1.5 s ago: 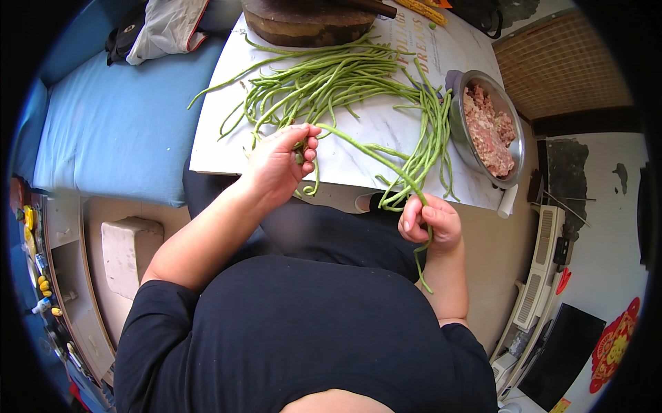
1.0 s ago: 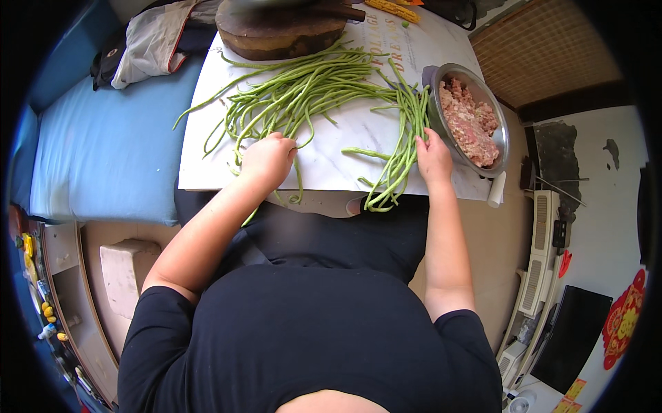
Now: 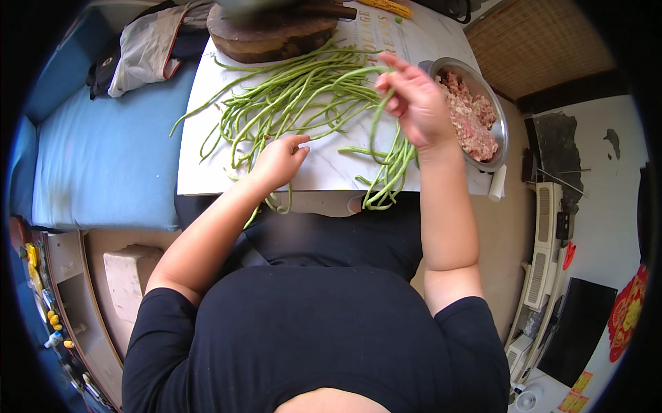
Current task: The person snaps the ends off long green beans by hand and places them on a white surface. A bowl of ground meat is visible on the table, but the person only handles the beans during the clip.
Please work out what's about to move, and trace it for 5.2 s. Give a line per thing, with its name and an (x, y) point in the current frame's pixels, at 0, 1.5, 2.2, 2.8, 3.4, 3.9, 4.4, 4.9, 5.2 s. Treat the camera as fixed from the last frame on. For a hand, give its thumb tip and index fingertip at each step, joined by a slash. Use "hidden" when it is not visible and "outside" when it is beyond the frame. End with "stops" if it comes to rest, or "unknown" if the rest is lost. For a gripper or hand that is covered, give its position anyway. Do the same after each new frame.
long green bean: (372, 70) (436, 114) (412, 125) (416, 163) (416, 119) hidden hidden hidden hidden
long green bean: hidden hidden hidden hidden hidden (322, 107) (317, 107) (298, 132) (298, 128)
left hand: (307, 148)/(306, 140) (317, 159)/(332, 161) (311, 160)/(338, 161) (304, 175)/(316, 170) (304, 150)/(304, 148) (312, 160)/(319, 161) (310, 150)/(320, 160) (317, 148)/(334, 149) (321, 149)/(334, 154)
right hand: (393, 78)/(382, 64) (453, 138)/(441, 155) (442, 146)/(436, 160) (438, 174)/(418, 194) (408, 135)/(413, 118) (369, 116)/(367, 111) (365, 113)/(365, 107) (355, 168)/(354, 157) (347, 174)/(345, 170)

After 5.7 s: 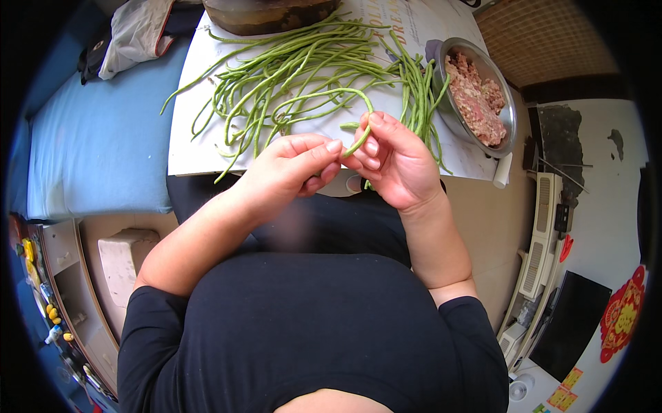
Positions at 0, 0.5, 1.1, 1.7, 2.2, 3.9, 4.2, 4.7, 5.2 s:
long green bean: (321, 94) (328, 105) (339, 99) (350, 83) (316, 94) (446, 62) (421, 110) hidden hidden
left hand: (340, 149)/(350, 167) (316, 138)/(319, 159) (287, 116)/(292, 111) (324, 137)/(313, 134) (297, 110)/(296, 118) (304, 141)/(306, 151) (293, 121)/(296, 118) (304, 113)/(298, 112) (287, 107)/(297, 118)
right hand: (378, 116)/(367, 124) (360, 151)/(354, 151) (390, 123)/(379, 130) (330, 121)/(330, 118) (332, 134)/(339, 131) (453, 85)/(439, 83) (421, 116)/(422, 111) (360, 128)/(354, 126) (402, 80)/(386, 86)

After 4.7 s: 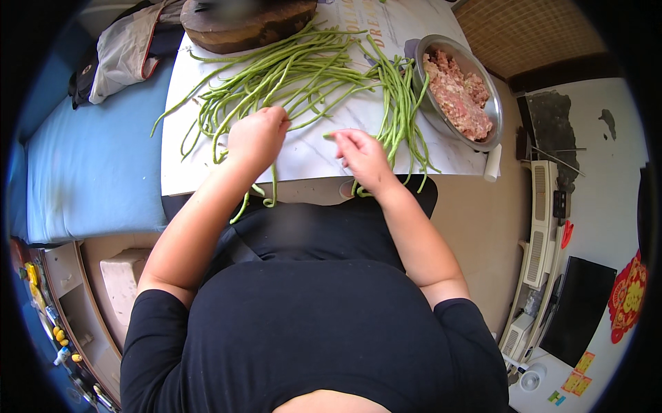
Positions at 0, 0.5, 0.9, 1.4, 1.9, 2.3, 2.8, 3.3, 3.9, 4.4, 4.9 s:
long green bean: hidden (353, 101) (345, 124) (371, 151) (379, 129) (421, 104) hidden hidden hidden hidden hidden
long green bean: hidden hidden hidden hidden hidden hidden hidden (333, 160) (374, 129) (327, 190) (314, 187)
handful of green bean ends: hidden hidden (269, 178) hidden hidden hidden hidden hidden (276, 180) (277, 155) (245, 130)
left hand: (287, 126)/(281, 125) (268, 122)/(279, 132) (291, 154)/(306, 162) (290, 190)/(306, 191) (282, 138)/(292, 140) (274, 124)/(279, 123) (270, 131)/(263, 134) (308, 147)/(314, 163) (289, 152)/(289, 167) (284, 121)/(305, 127) (249, 104)/(268, 98)
right hand: (342, 135)/(336, 135) (376, 84)/(360, 93) (363, 103)/(352, 113) (386, 97)/(367, 95) (403, 151)/(385, 160) (413, 110)/(412, 100) (389, 124)/(401, 109) (341, 101)/(324, 108) (385, 93)/(379, 106) (365, 225)/(364, 226) (384, 229)/(381, 231)

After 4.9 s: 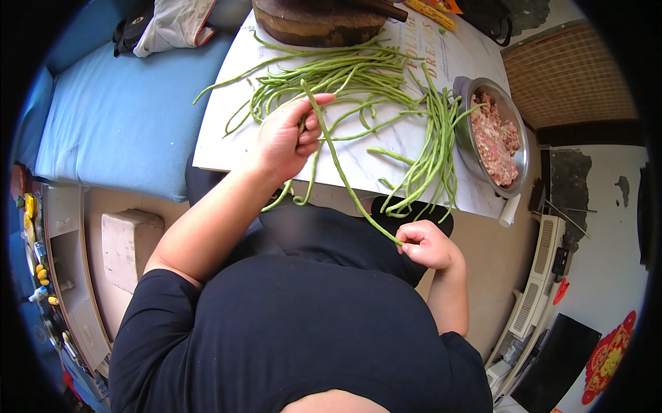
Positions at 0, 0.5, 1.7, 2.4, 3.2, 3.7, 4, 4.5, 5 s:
long green bean: (354, 196) (473, 150) hidden hidden hidden hidden hidden hidden hidden
small bunch of long green beans: hidden hidden (387, 173) (386, 178) (455, 172) (442, 150) (511, 151) (492, 153) (485, 155)
handful of green bean ends: (302, 124) hidden hidden hidden hidden hidden (308, 135) (338, 195) (348, 185)
left hand: (313, 100)/(331, 100) (349, 80)/(356, 81) (364, 186)/(358, 180) (336, 77)/(349, 76) (317, 160)/(336, 152) (294, 84)/(301, 81) (325, 112)/(326, 121) (364, 182)/(368, 193) (371, 192)/(367, 193)
right hand: (407, 250)/(403, 251) (469, 174)/(462, 171) (402, 116)/(387, 118) (388, 205)/(371, 217) (458, 187)/(433, 196) (444, 156)/(428, 180) (532, 121)/(520, 131) (531, 113)/(534, 124) (529, 115)/(526, 123)

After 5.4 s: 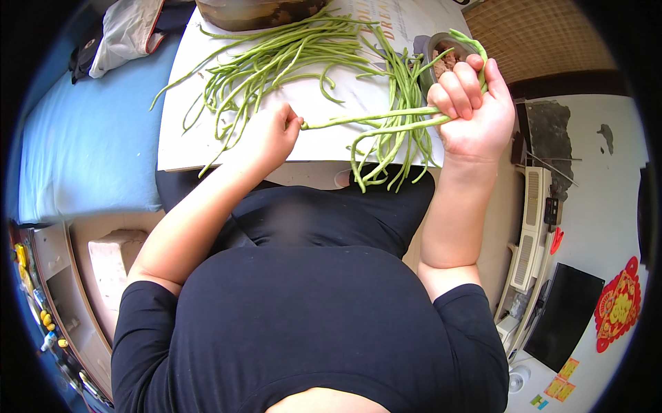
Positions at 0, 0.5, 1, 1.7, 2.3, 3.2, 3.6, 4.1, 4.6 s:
small bunch of long green beans: (440, 113) (450, 113) (477, 109) (452, 95) (451, 125) (413, 97) hidden hidden hidden
large pile of long green beans: (266, 58) (266, 58) (266, 58) (266, 58) (266, 58) (266, 58) (266, 58) (266, 58) (281, 35)
small pile of trimmed green beans: (404, 103) (404, 103) (404, 103) (404, 103) (404, 103) (404, 103) (404, 103) (404, 103) (432, 89)
handful of green bean ends: (297, 146) (278, 132) (256, 117) (327, 161) (316, 164) (272, 64) (255, 26) hidden hidden
left hand: (302, 120)/(291, 125) (264, 84)/(255, 96) (271, 101)/(277, 103) (337, 137)/(348, 150) (329, 145)/(345, 146) (325, 174)/(337, 175) (255, 3)/(271, 2) outside (257, 60)/(269, 51)
right hand: (491, 62)/(481, 65) (504, 73)/(493, 76) (526, 89)/(521, 94) (506, 72)/(500, 75) (493, 83)/(481, 83) (421, 80)/(424, 73) (393, 94)/(410, 81) (396, 97)/(410, 83) (390, 97)/(400, 82)

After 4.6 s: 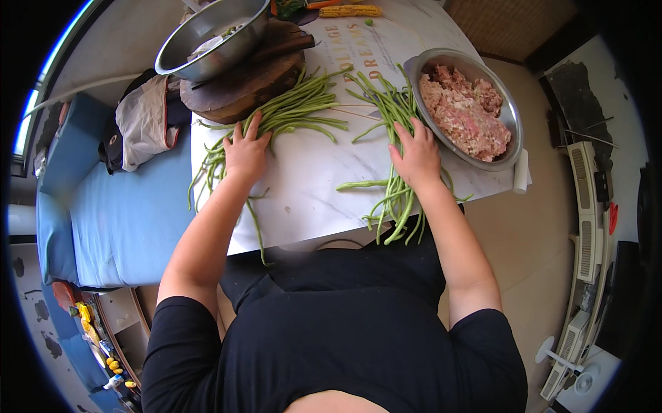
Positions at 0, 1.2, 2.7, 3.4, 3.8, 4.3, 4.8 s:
long green bean: hidden (287, 146) (298, 201) (331, 246) (320, 248) (311, 246) (388, 178)
large pile of long green beans: (271, 118) (225, 150) stops
small pile of trimmed green beans: (403, 153) (336, 178) stops
left hand: (260, 147)/(268, 133) (266, 223)/(261, 210) (283, 243)/(283, 243) (301, 280)/(312, 274) (278, 240)/(290, 240) (297, 246)/(294, 253) (268, 223)/(276, 225)
right hand: (392, 146)/(397, 126) (296, 129)/(297, 125) (305, 196)/(297, 202) (323, 210)/(309, 224) (310, 244)/(313, 247) (311, 250)/(317, 249) (375, 151)/(384, 146)

